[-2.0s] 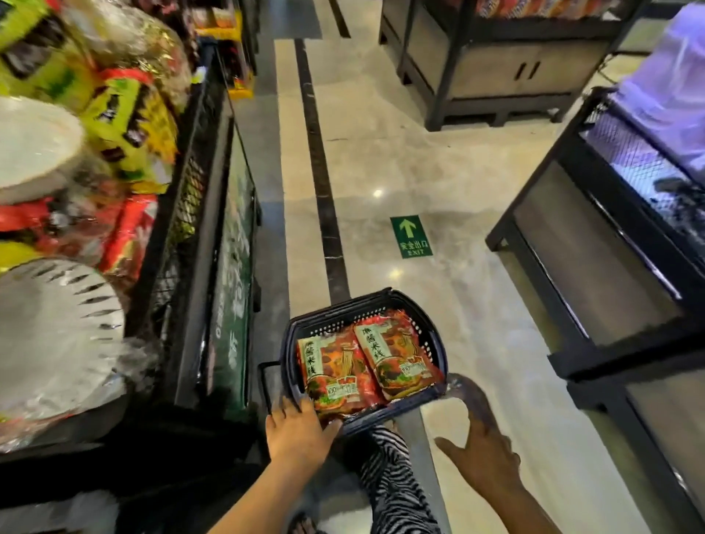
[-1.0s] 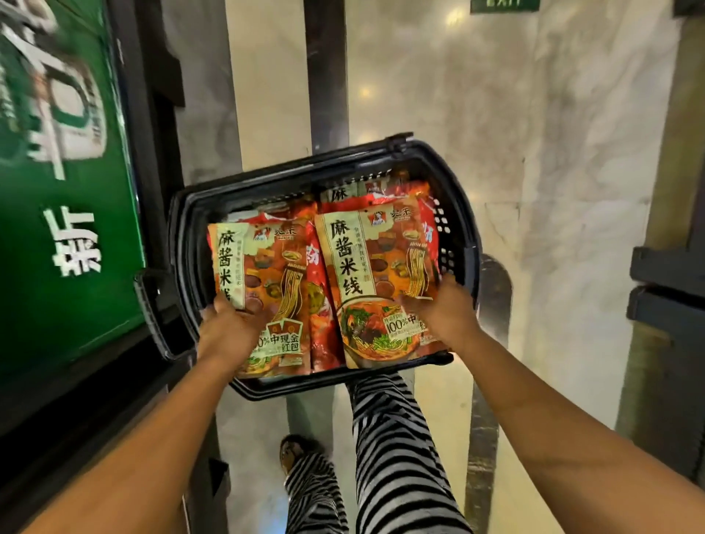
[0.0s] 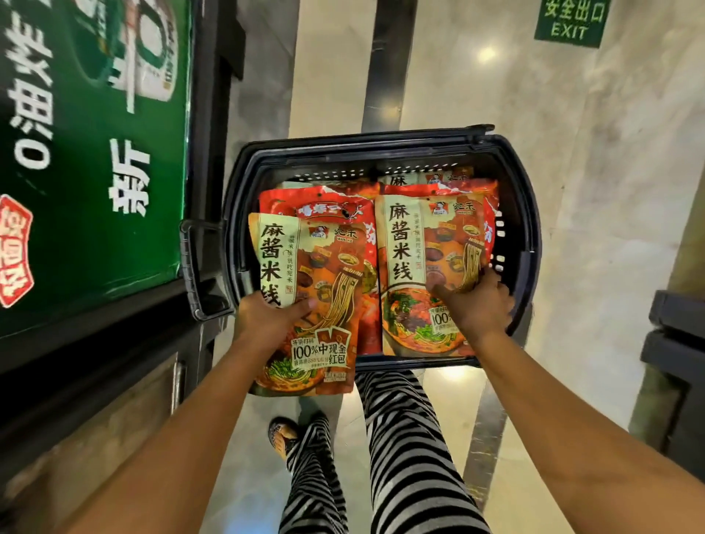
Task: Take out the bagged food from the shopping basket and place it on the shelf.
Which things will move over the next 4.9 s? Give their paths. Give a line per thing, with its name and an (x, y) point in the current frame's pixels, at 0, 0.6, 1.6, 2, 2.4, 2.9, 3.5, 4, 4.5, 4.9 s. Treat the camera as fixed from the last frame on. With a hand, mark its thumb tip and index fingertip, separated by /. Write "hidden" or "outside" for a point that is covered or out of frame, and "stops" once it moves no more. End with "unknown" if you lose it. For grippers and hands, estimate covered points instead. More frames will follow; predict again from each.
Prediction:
brown rice noodle pouch: (308, 303) (213, 385) hidden hidden hidden hidden hidden hidden hidden hidden
brown rice noodle pouch: (433, 275) (429, 322) hidden hidden hidden hidden hidden hidden hidden hidden
left hand: (314, 301)/(297, 292) (225, 372)/(209, 363) unknown
right hand: (433, 279)/(487, 270) (402, 323)/(425, 304) unknown

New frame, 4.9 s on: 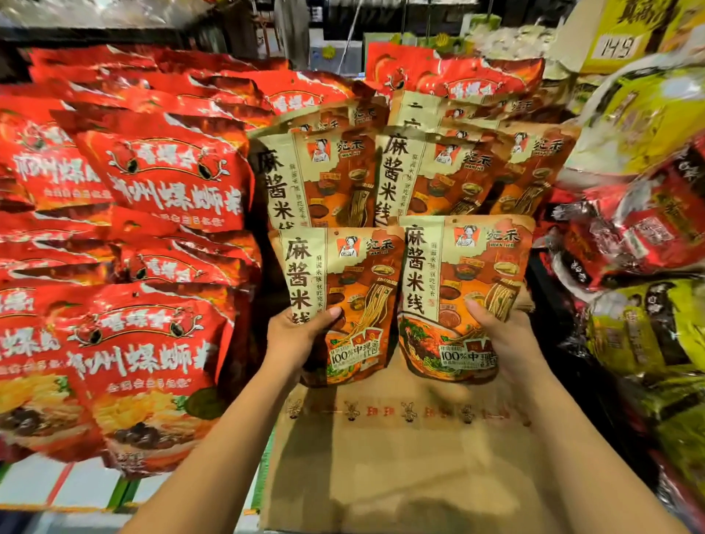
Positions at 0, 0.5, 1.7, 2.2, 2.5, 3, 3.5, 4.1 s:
brown rice noodle pouch: (339, 303) (334, 279) (326, 286) (317, 289) stops
brown rice noodle pouch: (460, 297) (481, 279) (487, 291) stops
left hand: (336, 311)/(329, 302) (327, 293)/(320, 280) (346, 356)/(290, 338) (391, 470)/(360, 402) outside/(408, 494) outside outside outside
right hand: (465, 298)/(460, 291) (516, 271)/(496, 281) (481, 346)/(537, 339) (482, 524)/(557, 506) outside outside outside outside

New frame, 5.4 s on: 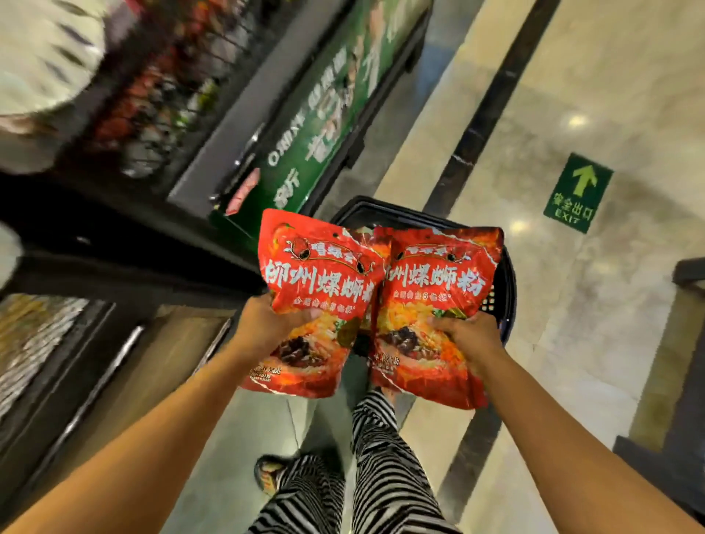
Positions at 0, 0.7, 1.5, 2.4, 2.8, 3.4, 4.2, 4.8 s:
red snail noodle bag: (314, 306) outside hidden outside outside outside outside outside
red snail noodle bag: (432, 314) outside hidden outside outside outside outside outside
left hand: (316, 314)/(302, 301) outside unknown
right hand: (419, 324)/(438, 302) outside unknown

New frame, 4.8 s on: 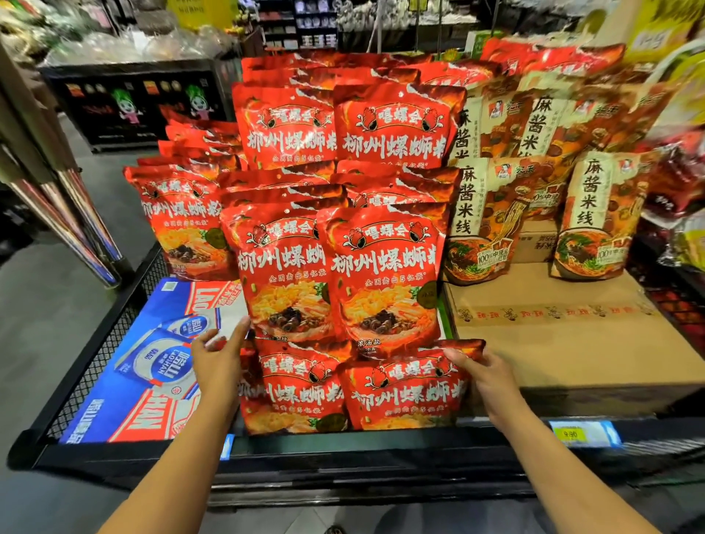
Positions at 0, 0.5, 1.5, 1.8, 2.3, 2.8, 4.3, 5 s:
left hand: (252, 315)/(225, 324) (560, 372)/(519, 339) outside outside outside outside outside outside
right hand: (445, 351)/(452, 347) (667, 428)/(686, 415) outside outside outside outside outside outside

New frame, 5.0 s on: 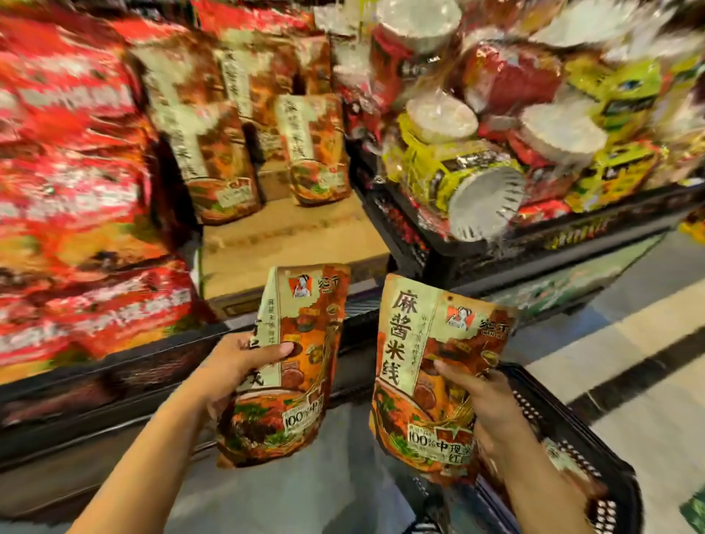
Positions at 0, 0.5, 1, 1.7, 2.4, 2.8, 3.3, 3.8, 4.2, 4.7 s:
brown rice noodle pouch: (286, 366) (233, 270) (247, 236) (253, 233) (260, 231) (275, 227) (251, 239) (270, 239) (264, 252) (261, 267)
brown rice noodle pouch: (438, 377) (371, 271) (330, 229) (335, 254) stops
left hand: (290, 355)/(294, 351) (236, 269)/(243, 272) (248, 231)/(244, 241) (249, 233)/(244, 247) (248, 276)/(241, 257) (252, 272)/(246, 259) (244, 283)/(232, 273) (244, 270)/(242, 257) (250, 291)/(241, 283) (245, 265)/(242, 260)
right hand: (429, 375)/(427, 352) (367, 272)/(367, 254) (325, 229)/(324, 216) (342, 239)/(347, 240) (287, 238)/(284, 229) (307, 227)/(304, 209) (279, 223)/(286, 223) (297, 237)/(300, 226) (289, 244)/(294, 239) (282, 255)/(286, 258)

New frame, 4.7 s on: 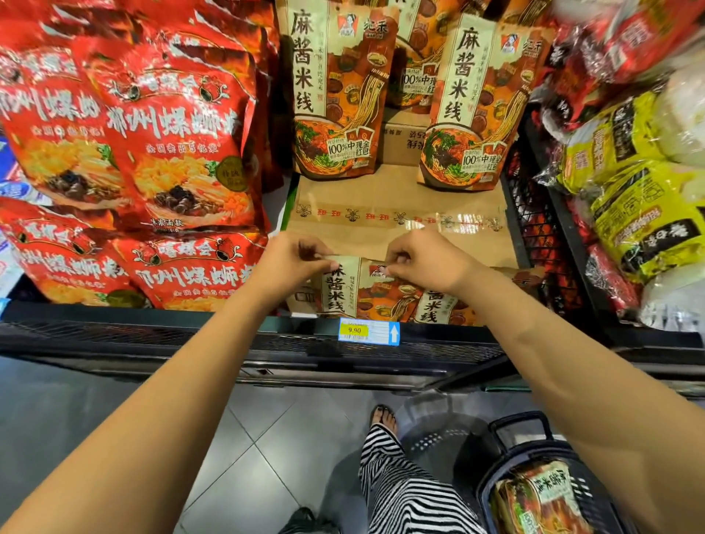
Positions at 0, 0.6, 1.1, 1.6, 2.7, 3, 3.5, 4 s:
brown rice noodle pouch: (358, 286) (348, 292) (372, 318) stops
brown rice noodle pouch: (463, 303) (465, 298) (476, 308) (484, 317) hidden hidden hidden hidden
brown rice noodle pouch: (540, 499) (540, 499) (540, 499) (540, 499) (542, 512) (525, 503) (527, 506) (556, 509)
left hand: (337, 266)/(335, 258) (342, 262)/(335, 254) (384, 284)/(370, 236) (490, 524)/(487, 446) (558, 522)/(545, 476) (542, 519)/(523, 469) outside/(522, 489) outside/(570, 520)
right hand: (388, 268)/(391, 272) (478, 277)/(484, 282) (510, 318)/(537, 280) outside outside outside outside outside

